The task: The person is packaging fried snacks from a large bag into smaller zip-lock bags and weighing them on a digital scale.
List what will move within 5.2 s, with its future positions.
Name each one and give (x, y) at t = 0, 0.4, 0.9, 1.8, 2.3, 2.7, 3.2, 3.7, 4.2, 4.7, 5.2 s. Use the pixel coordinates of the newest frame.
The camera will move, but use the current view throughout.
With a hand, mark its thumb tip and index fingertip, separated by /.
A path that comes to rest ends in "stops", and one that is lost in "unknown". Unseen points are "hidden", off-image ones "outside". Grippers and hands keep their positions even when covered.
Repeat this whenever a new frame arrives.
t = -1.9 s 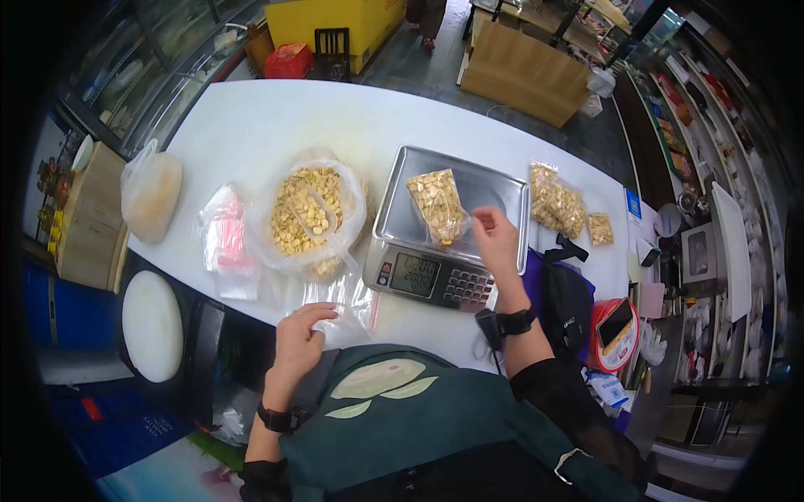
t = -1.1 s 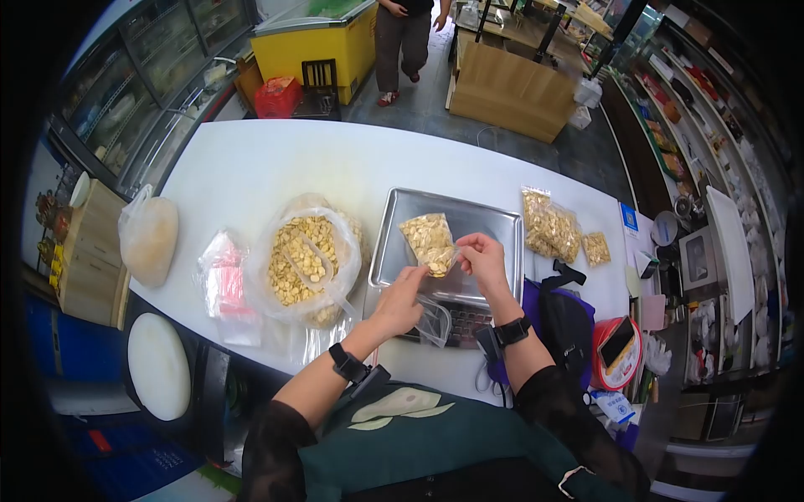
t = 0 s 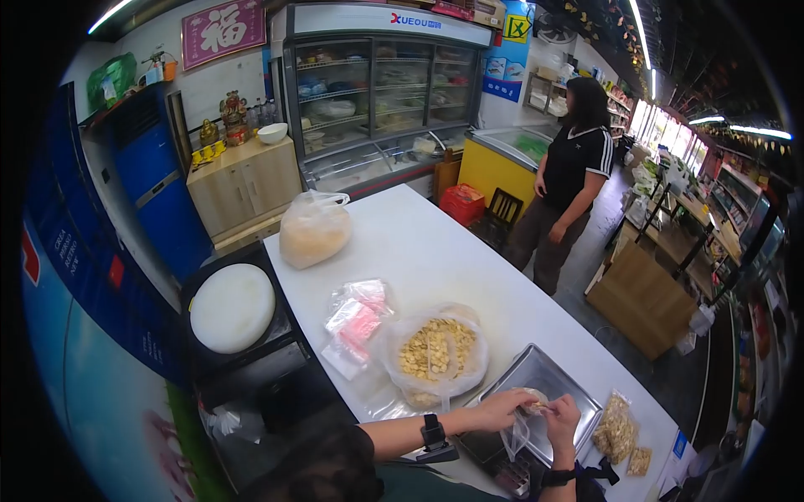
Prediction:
filled zip-lock bag of snacks: (534, 403) (530, 427) (502, 440) (463, 464) (466, 464) (470, 466) (467, 469) (464, 466) stops
clear zip-lock bag: (515, 435) (482, 449) (467, 451) (436, 464) (442, 463) (441, 465) (440, 468) (438, 466) (434, 467) stops
left hand: (510, 415)/(537, 397) (481, 426)/(483, 428) (495, 428)/(493, 428) (458, 448)/(459, 447) (463, 445)/(457, 448) (468, 445)/(462, 451) (466, 448)/(465, 451) (470, 453)/(464, 447) (466, 461)/(462, 449) (459, 456)/(459, 449) (455, 454)/(456, 448)
right hand: (544, 411)/(549, 406) (549, 423)/(553, 425) (517, 434)/(523, 439) (476, 468)/(483, 465) (480, 469)/(481, 467) (483, 467)/(482, 468) (479, 468)/(478, 470) (470, 464)/(475, 462) (467, 465)/(475, 463) (460, 463)/(468, 462) (455, 463)/(465, 463)

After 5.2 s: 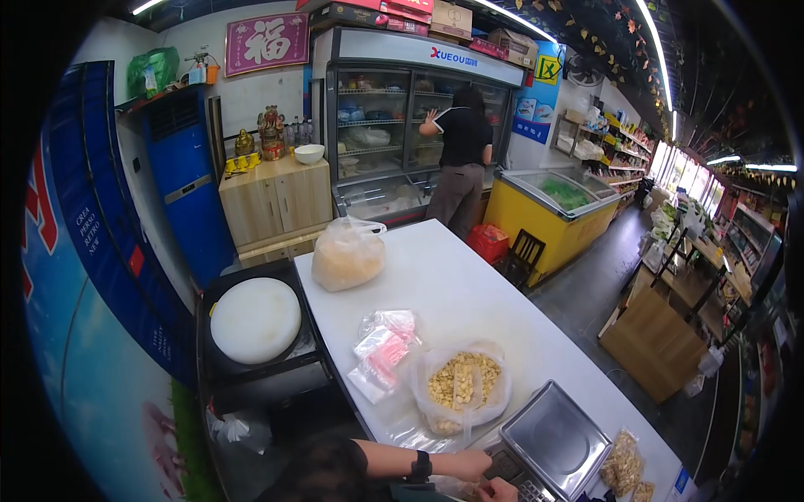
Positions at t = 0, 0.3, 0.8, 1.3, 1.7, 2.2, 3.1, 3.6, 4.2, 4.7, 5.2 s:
right hand: (475, 487)/(484, 488) (479, 487)/(486, 489) (484, 494)/(489, 494) (487, 497)/(494, 497) (487, 497)/(491, 500) (491, 495)/(493, 497) (487, 494)/(484, 498) (475, 483)/(477, 485) (472, 480)/(477, 484) (473, 487)/(476, 490) (474, 487)/(478, 491)

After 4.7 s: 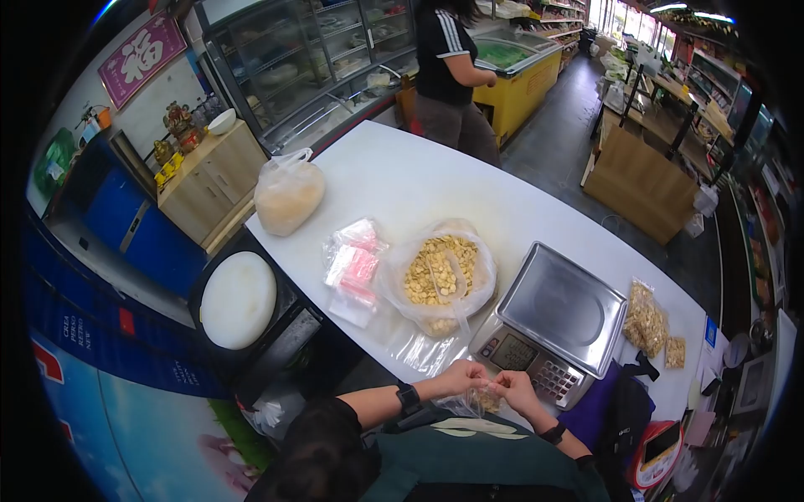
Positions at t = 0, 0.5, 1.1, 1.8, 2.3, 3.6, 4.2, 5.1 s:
right hand: (490, 385)/(494, 388) (489, 386)/(495, 389) (489, 390)/(493, 392) (485, 391)/(487, 395) (497, 398)/(499, 398) (488, 392)/(490, 398) (497, 406)/(500, 413) (499, 416)/(507, 420)

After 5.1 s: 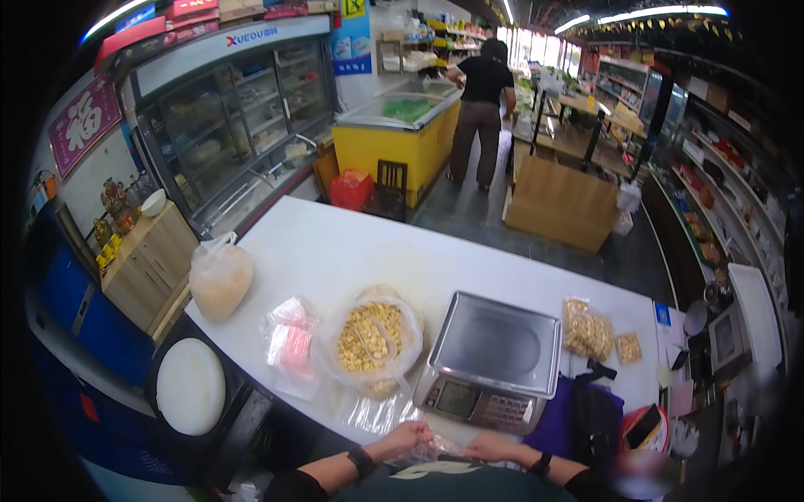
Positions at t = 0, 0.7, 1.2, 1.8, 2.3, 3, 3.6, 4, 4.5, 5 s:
filled zip-lock bag of snacks: (442, 449) (442, 446) (444, 438) (499, 395) (617, 343) (591, 331) stops
clear zip-lock bag: (410, 457) (412, 456) (415, 447) (435, 425) (410, 421) (410, 415) (391, 401) (368, 401) (340, 393) (338, 392)
left hand: (433, 433)/(431, 440) (431, 433)/(430, 437) (435, 424)/(435, 428) (443, 389)/(450, 387) (384, 401)/(392, 407) (409, 422)/(410, 416) (384, 393)/(382, 390) (349, 406)/(351, 398) (324, 407)/(326, 405) (323, 391)/(332, 367)
right hand: (460, 455)/(470, 457) (454, 446)/(460, 448) (465, 436)/(468, 429) (509, 405)/(505, 388) (625, 337)/(623, 337) (601, 335)/(612, 323) (403, 392)/(405, 382) (381, 393)/(385, 391) (362, 386)/(369, 386) (394, 368)/(402, 360)

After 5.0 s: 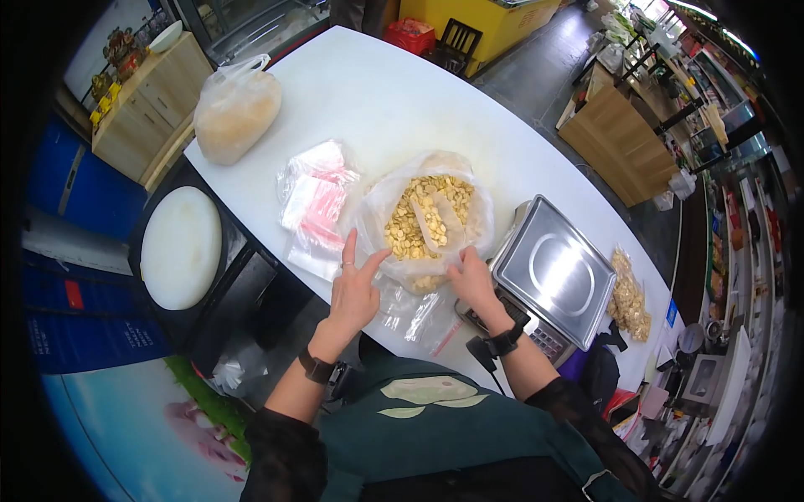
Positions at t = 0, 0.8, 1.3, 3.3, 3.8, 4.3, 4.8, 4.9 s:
clear zip-lock bag: (388, 292) hidden hidden hidden hidden hidden (486, 333) (476, 331)
small QR payment device: (661, 363) (661, 363) (661, 363) hidden hidden (674, 322) stops
left hand: (366, 287)/(386, 256) (379, 257)/(395, 221) (395, 260)/(404, 225) unknown
right hand: (450, 266)/(462, 258) (427, 267)/(434, 257) (425, 255)/(434, 252) unknown

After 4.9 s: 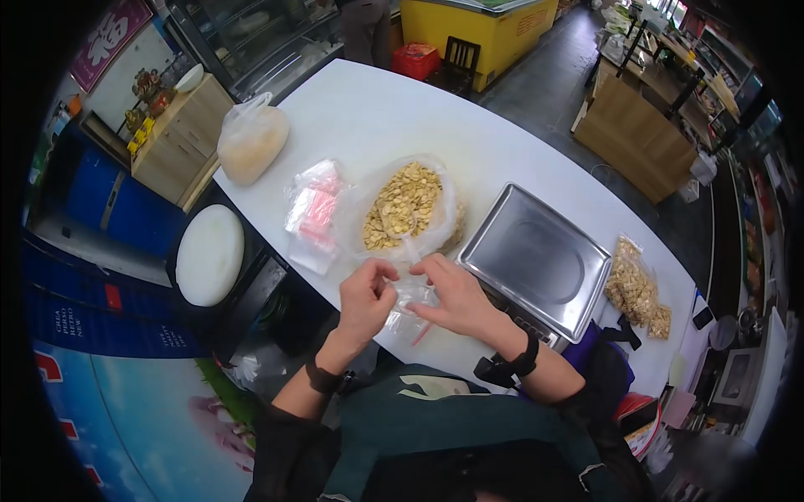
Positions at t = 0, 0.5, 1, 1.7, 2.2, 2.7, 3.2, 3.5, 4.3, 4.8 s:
clear zip-lock bag: (408, 299) (366, 289) (369, 292) (380, 259) (374, 242) (380, 243) (375, 239) (379, 238) (371, 224) (356, 230)
clear plastic scoop: (401, 216) (401, 216) (399, 211) (408, 210) (417, 216) (418, 220) (411, 244) (408, 246) (395, 220) (424, 215)
left hand: (387, 286)/(390, 277) (344, 287)/(358, 276) (343, 290)/(357, 278) (357, 266)/(370, 252) (351, 246)/(362, 228) (358, 238)/(366, 215) (360, 240)/(368, 211) (368, 245)/(377, 215) (359, 240)/(365, 210) (342, 246)/(349, 214)
right hand: (418, 295)/(420, 279) (399, 255)/(406, 253) (401, 237)/(411, 244) (412, 247)/(419, 253) (426, 254)/(429, 259) (434, 259)/(437, 261) (439, 283)/(447, 281) (432, 280)/(444, 276) (437, 233)/(446, 217) (446, 217)/(456, 215)

